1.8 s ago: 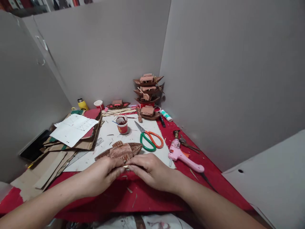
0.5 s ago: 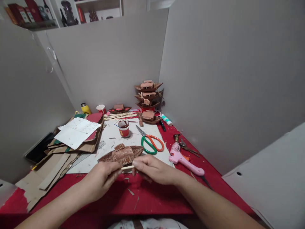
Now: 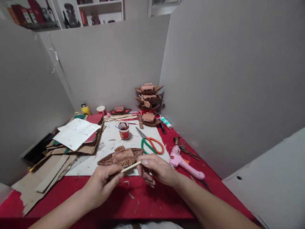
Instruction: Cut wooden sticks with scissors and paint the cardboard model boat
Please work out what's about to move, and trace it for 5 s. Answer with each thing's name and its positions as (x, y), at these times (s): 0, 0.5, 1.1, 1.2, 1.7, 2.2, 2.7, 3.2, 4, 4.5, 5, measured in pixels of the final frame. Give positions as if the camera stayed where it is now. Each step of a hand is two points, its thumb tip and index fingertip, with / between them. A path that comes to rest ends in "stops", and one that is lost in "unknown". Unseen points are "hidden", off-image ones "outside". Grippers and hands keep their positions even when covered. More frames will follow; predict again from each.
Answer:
thin wooden stick: (127, 169) (131, 169) (131, 176) (130, 177) (127, 161) hidden hidden hidden (132, 207) stops
left hand: (122, 175)/(123, 181) (129, 175)/(134, 177) (137, 175)/(135, 181) (137, 175)/(134, 182) (128, 161)/(135, 165) (127, 177)/(126, 185) (126, 209)/(127, 208) (124, 213)/(125, 211) (122, 213)/(121, 216) (122, 216)/(121, 218) (124, 210)/(123, 216)
right hand: (139, 161)/(140, 174) (138, 158)/(142, 170) (138, 159)/(141, 169) (137, 160)/(143, 171) (142, 150)/(141, 150) (131, 176)/(136, 181) (133, 206)/(144, 217) (131, 209)/(139, 219) (133, 214)/(141, 217) stops

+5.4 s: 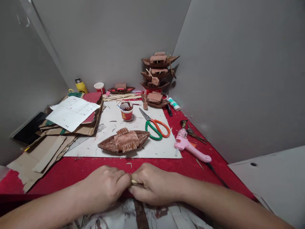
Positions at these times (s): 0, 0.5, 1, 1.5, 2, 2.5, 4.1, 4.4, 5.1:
thin wooden stick: (133, 182) (130, 170) (137, 160) (138, 156) (136, 140) (110, 130) (102, 154) (98, 136) (93, 137)
scissors with green and orange handles: (152, 122) (152, 122) (152, 122) (152, 122) (152, 122) (148, 123) (163, 147) (166, 157) (143, 154)
left hand: (125, 184)/(124, 191) (127, 176)/(132, 181) (138, 165)/(138, 167) (139, 161)/(140, 168) (124, 145)/(129, 141) (103, 126)/(105, 126) (111, 153)/(116, 149) (84, 125)/(94, 130) (80, 125)/(89, 130)
right hand: (134, 191)/(144, 193) (141, 173)/(148, 177) (149, 160)/(151, 168) (143, 155)/(149, 166) (168, 136)/(158, 147) (148, 127)/(149, 130) (150, 155)/(152, 158) (153, 175)/(152, 156) (137, 176)/(143, 155)

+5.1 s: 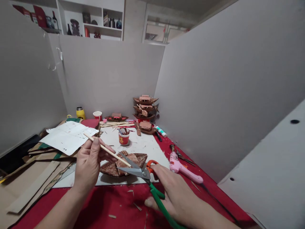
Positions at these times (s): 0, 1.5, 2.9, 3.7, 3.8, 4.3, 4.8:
thin wooden stick: (107, 150) (111, 152) (114, 154) (114, 153) (115, 153) (115, 154) (114, 156)
scissors with green and orange handles: (147, 176) (148, 177) (150, 180) (155, 178) (153, 178) (151, 179) (155, 179)
left hand: (99, 139)/(104, 145) (105, 142)/(108, 148) (108, 144)/(110, 150) (108, 141)/(109, 148) (108, 142)/(110, 149) (109, 144)/(111, 149) (110, 145)/(112, 151)
right hand: (145, 201)/(147, 176) (146, 201)/(152, 179) (146, 199)/(155, 184) (152, 196)/(159, 178) (151, 196)/(156, 178) (150, 197)/(155, 180) (152, 197)/(159, 181)

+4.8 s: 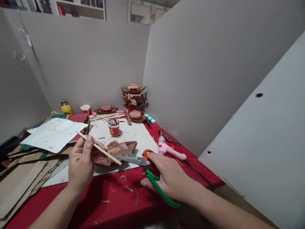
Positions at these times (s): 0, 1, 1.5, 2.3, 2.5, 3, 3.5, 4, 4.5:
thin wooden stick: (99, 148) (96, 143) (106, 146) (123, 143) (122, 144) (116, 155) (117, 162) stops
scissors with green and orange handles: (143, 163) (168, 165) (167, 171) (158, 174) (159, 176) (169, 180) (162, 183) stops
brown cardboard model boat: (114, 152) (120, 149) (144, 138) stops
left hand: (94, 137)/(97, 143) (105, 150)/(100, 156) (112, 131)/(117, 139) (131, 143)/(124, 139) (130, 143)/(124, 142) (120, 152)/(118, 152) (120, 159)/(117, 159) (121, 161)/(118, 161) (122, 162)/(119, 164)
right hand: (141, 180)/(147, 165) (164, 177)/(164, 170) (163, 184)/(169, 181) (153, 194)/(165, 189) (153, 192)/(163, 188) (165, 204)/(170, 182) (161, 209)/(165, 182) (161, 209)/(167, 184) (162, 213)/(167, 183)

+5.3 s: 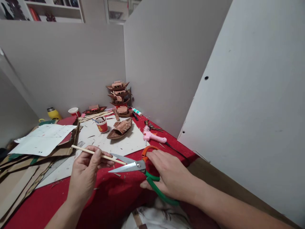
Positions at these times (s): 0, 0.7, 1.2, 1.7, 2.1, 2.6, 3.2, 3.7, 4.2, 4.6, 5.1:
thin wooden stick: (99, 155) (99, 154) (98, 155) (98, 154) (102, 155) (103, 155) (103, 157) (104, 157) (106, 157) stops
left hand: (100, 151)/(99, 152) (101, 150)/(100, 153) (102, 151)/(101, 152) (100, 148)/(100, 152) (103, 150)/(104, 154) (105, 150)/(106, 154) (105, 154)/(106, 158) (106, 152)/(108, 158) (107, 152)/(109, 157) (108, 152)/(110, 157) (100, 151)/(102, 155)
right hand: (141, 182)/(147, 162) (141, 181)/(150, 169) (142, 181)/(152, 171) (144, 182)/(149, 161) (143, 183)/(148, 161) (143, 183)/(148, 163) (143, 183)/(149, 163) (145, 183)/(150, 168) (145, 186)/(154, 173) (146, 187)/(152, 174) (146, 185)/(153, 171)

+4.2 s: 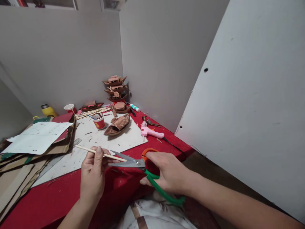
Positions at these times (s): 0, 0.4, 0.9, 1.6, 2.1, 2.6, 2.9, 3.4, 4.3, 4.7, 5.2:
thin wooden stick: (101, 153) (101, 153) (103, 154) (103, 154) (104, 154) (105, 157) (105, 157) (121, 164) (102, 161) (101, 162) (96, 160)
scissors with green and orange handles: (142, 164) (143, 166) (144, 164) (146, 165) (146, 167) (144, 169) (145, 169) (142, 184) (145, 169) (143, 167) (146, 163)
left hand: (102, 148)/(105, 154) (103, 148)/(105, 153) (95, 147)/(97, 152) (96, 148)/(98, 152) (98, 147)/(98, 151) (98, 149)/(99, 154) (98, 151)/(100, 156) (114, 155)/(114, 160) (96, 154)/(97, 157) (95, 157)/(96, 160) (91, 155)/(90, 157)
right hand: (141, 181)/(151, 168) (142, 182)/(149, 169) (143, 180)/(150, 166) (146, 180)/(156, 170) (146, 182)/(155, 170) (143, 185)/(152, 172) (145, 186)/(154, 174) (144, 201)/(158, 188) (146, 189)/(150, 166) (143, 185)/(150, 164) (144, 179)/(152, 166)

